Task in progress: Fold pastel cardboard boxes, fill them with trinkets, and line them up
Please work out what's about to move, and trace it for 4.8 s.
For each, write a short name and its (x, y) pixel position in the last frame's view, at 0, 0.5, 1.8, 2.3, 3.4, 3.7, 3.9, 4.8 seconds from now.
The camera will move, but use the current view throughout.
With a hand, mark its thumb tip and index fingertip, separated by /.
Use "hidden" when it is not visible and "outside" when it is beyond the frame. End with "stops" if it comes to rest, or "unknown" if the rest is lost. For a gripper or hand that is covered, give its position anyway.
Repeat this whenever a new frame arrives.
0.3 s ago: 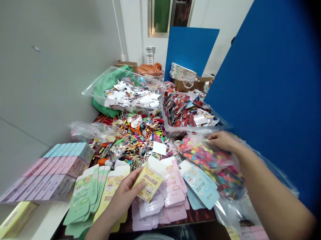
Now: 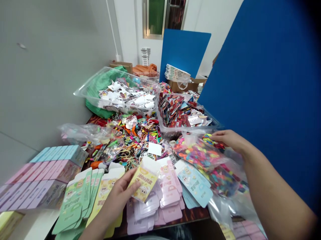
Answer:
yellow cardboard box: (143, 182) (143, 182) (141, 191) (135, 190) (133, 179) (139, 177) (142, 175) (144, 177)
round pale keychain charm: hidden hidden hidden (124, 144) (137, 155) (142, 157) (140, 163) hidden
left hand: (140, 180)/(140, 167) (140, 181)/(139, 168) (138, 195)/(141, 182) (132, 195)/(134, 182) (130, 181)/(131, 171) (135, 180)/(135, 169) (140, 180)/(139, 169) (146, 184)/(146, 171)
right hand: (207, 139)/(210, 140) (212, 137)/(216, 138) (133, 146)/(134, 149) (123, 140)/(121, 142) (132, 147)/(136, 144) (141, 150)/(145, 148) (143, 162)/(140, 164) (142, 178)/(147, 172)

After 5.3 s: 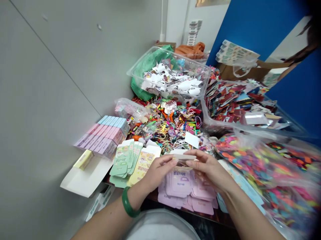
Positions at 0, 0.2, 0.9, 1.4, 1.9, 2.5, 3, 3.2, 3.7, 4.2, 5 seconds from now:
yellow cardboard box: (181, 161) (182, 160) (182, 166) (185, 164) (97, 160) (77, 157) (83, 160) stops
yellow cardboard box: (142, 165) (142, 165) (142, 165) (142, 165) (142, 165) (142, 165) (148, 167) (147, 168) (158, 170) (182, 167) (176, 173)
left hand: (178, 160)/(183, 157) (178, 161)/(180, 156) (178, 171)/(182, 168) (181, 170)/(183, 168) (80, 163)/(81, 156) (90, 160)/(85, 152) (146, 168)/(144, 160) (146, 167)/(146, 158) (154, 179)/(174, 172) (196, 166)/(191, 154) (178, 157)/(167, 148)
right hand: (186, 161)/(185, 156) (187, 163)/(186, 158) (192, 172)/(185, 166) (196, 174)/(184, 170) (164, 159)/(166, 160) (157, 153)/(162, 156) (155, 156)/(159, 162) (150, 158)/(158, 164) (172, 161)/(177, 168) (191, 156)/(190, 147) (183, 157)/(180, 150)

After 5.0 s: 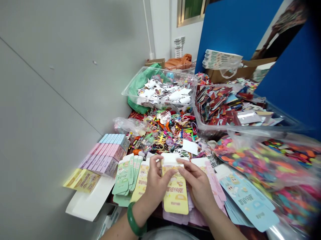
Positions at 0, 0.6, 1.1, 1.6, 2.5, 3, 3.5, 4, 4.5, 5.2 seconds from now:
yellow cardboard box: (175, 185) (173, 187) (171, 187) (171, 183) (182, 174) (170, 163) (170, 168) (177, 172) (173, 166) (172, 180)
white-backed photo card: (190, 147) (190, 147) (190, 147) (190, 147) (186, 146) (179, 146) (179, 146) (179, 146) (179, 146) (186, 145)
left hand: (174, 168)/(163, 160) (179, 186)/(182, 180) (180, 185)/(181, 179) (165, 163)/(175, 168) (169, 175)/(177, 165) (176, 183)/(163, 148) (170, 176)/(167, 153) (172, 181)/(175, 155) (171, 177)/(170, 151) (164, 180)/(167, 173)
right hand: (179, 168)/(176, 160) (179, 170)/(176, 167) (177, 169)/(173, 168) (180, 161)/(177, 158) (185, 149)/(182, 145) (176, 160)/(175, 152) (174, 163)/(167, 157) (178, 162)/(175, 162) (174, 168)/(172, 155) (186, 150)/(185, 142)

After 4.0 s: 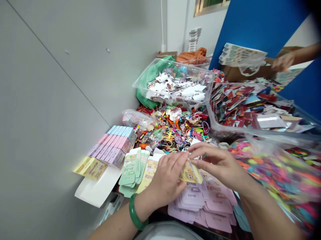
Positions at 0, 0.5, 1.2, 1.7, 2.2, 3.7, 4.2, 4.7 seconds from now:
yellow cardboard box: (190, 171) (185, 165) (184, 178) (187, 168) (182, 170) (190, 171) (189, 173) (193, 181)
white-backed photo card: (197, 143) (197, 143) (197, 145) (214, 140) (216, 140) hidden hidden hidden
red card with gold print: hidden hidden hidden hidden hidden hidden (243, 139) (226, 173)
left hand: (182, 180)/(189, 154) (182, 175)/(183, 149) (175, 177)/(178, 171) (182, 174)/(184, 161) (180, 174)/(180, 162) (186, 172)/(186, 161) (184, 173)/(185, 158) (189, 181)/(191, 165)
right hand: (193, 161)/(190, 161) (187, 167)/(184, 154) (197, 149)/(195, 141) (223, 138)/(226, 125) (226, 134)/(230, 132) (231, 117)/(235, 117) (265, 124)/(258, 122) (230, 159)/(218, 165)

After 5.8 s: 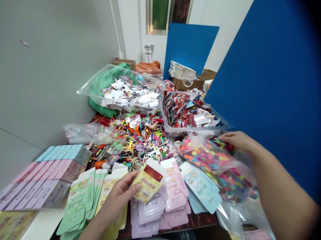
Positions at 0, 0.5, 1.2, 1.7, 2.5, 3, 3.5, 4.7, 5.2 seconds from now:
yellow cardboard box: (148, 182) (147, 182) (144, 184) (144, 176) (142, 180) (131, 186) (135, 187) (141, 183) (153, 175)
red card with gold print: (153, 173) (152, 172) (148, 168) (149, 167) hidden hidden hidden hidden hidden
left hand: (141, 182)/(143, 172) (140, 182)/(142, 171) (143, 183)/(145, 173) (139, 182)/(141, 168) (138, 184)/(141, 168) (127, 189)/(131, 178) (127, 190)/(130, 180) (129, 190)/(132, 181) (132, 194)/(111, 167)

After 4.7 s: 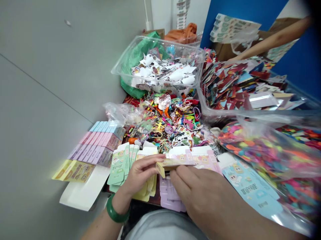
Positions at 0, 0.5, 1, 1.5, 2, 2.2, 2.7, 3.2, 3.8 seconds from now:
yellow cardboard box: (175, 165) (189, 160) (170, 170) (173, 178) (166, 173) (162, 162) (158, 157) (157, 158) (166, 155)
red card with gold print: hidden hidden hidden (179, 164) (171, 160) (165, 149) (161, 147) (159, 148) (168, 148)
round purple charm: hidden (161, 131) (161, 131) (161, 131) (172, 117) (164, 132) hidden hidden hidden
small yellow-orange trinket: hidden hidden hidden hidden hidden hidden hidden (163, 123) (175, 133)
left hand: (160, 168)/(164, 161) (166, 174)/(146, 144) (174, 173)/(173, 166) (169, 174)/(173, 166) (161, 167)/(165, 161) (158, 159)/(162, 154) (155, 157)/(158, 151) (152, 158)/(155, 152) (162, 158)/(163, 150)
right hand: (185, 184)/(174, 188) (207, 171)/(205, 179) (183, 160)/(175, 162) (171, 128)/(170, 124) (177, 116)/(179, 116) (172, 127)/(175, 130) (162, 121)/(164, 124) (160, 122)/(163, 125) (176, 131)/(175, 128)

